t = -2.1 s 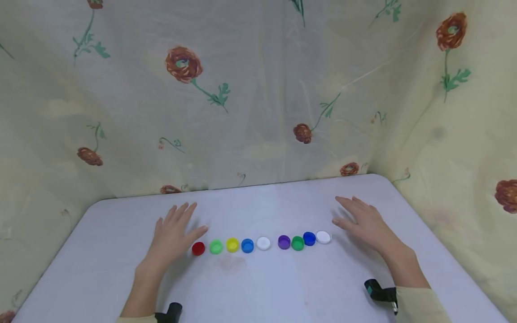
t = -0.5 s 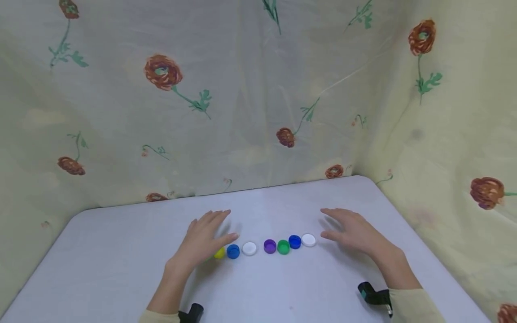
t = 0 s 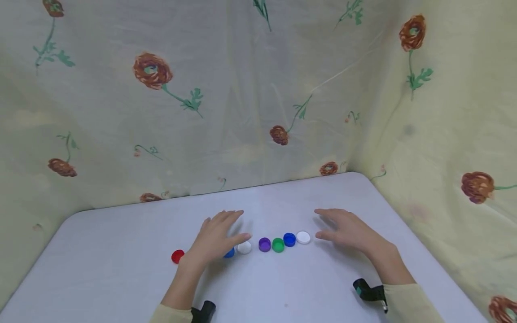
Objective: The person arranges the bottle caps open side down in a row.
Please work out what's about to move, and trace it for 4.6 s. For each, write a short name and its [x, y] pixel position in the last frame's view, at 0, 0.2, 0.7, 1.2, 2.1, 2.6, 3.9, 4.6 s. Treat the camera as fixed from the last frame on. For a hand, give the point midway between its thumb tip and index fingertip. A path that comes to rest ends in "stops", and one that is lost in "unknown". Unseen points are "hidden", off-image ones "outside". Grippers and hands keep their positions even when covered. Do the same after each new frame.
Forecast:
left hand: [254, 219] [258, 219] [267, 221] [280, 226] [292, 230] [295, 232] [303, 232] [305, 232]
right hand: [319, 219] [317, 219] [314, 223] [313, 225] [312, 227] [310, 228] stops

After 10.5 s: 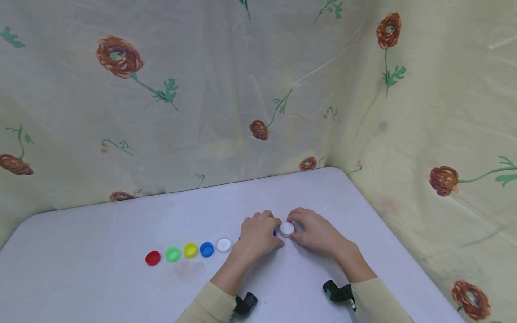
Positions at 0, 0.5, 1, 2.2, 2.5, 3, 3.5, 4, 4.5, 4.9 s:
dark blue bottle cap: [274, 232] [274, 232] [274, 232] [270, 233] [270, 233] [270, 230] [270, 227] [272, 224] [269, 222] [268, 221]
left hand: [286, 228] [286, 227] [282, 227] [274, 228] [273, 228] [273, 227] [273, 223] stops
right hand: [293, 225] [294, 224] [286, 225] [278, 228] [277, 229] [278, 226] [276, 223] [276, 221] stops

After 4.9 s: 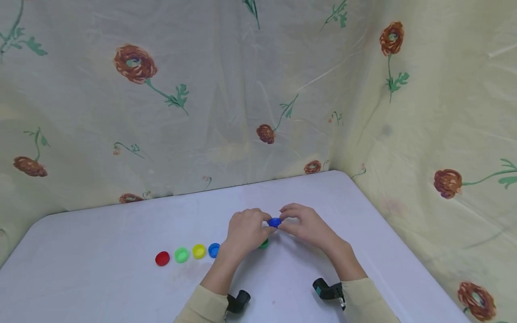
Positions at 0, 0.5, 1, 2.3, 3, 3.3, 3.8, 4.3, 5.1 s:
dark blue bottle cap: [275, 223] [276, 225] [278, 225] [279, 229] [279, 232] stops
right hand: [283, 220] [283, 222] [286, 221] [284, 225] stops

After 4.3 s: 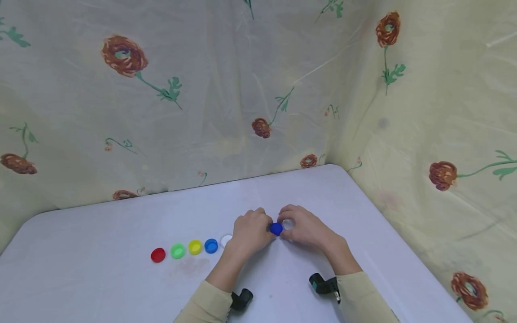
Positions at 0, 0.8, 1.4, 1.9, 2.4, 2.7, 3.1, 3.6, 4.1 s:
dark green bottle cap: [260, 237] [260, 237] [260, 237] [260, 237] [256, 237] [257, 236] [257, 232] [257, 227] [256, 226]
left hand: [279, 224] [277, 225] [271, 228] [267, 229] [261, 230] [261, 231] [261, 227] [263, 222] [262, 221]
right hand: [284, 224] [282, 224] [276, 225] [271, 227] [267, 230] [266, 230] [265, 228] [265, 224] [266, 221]

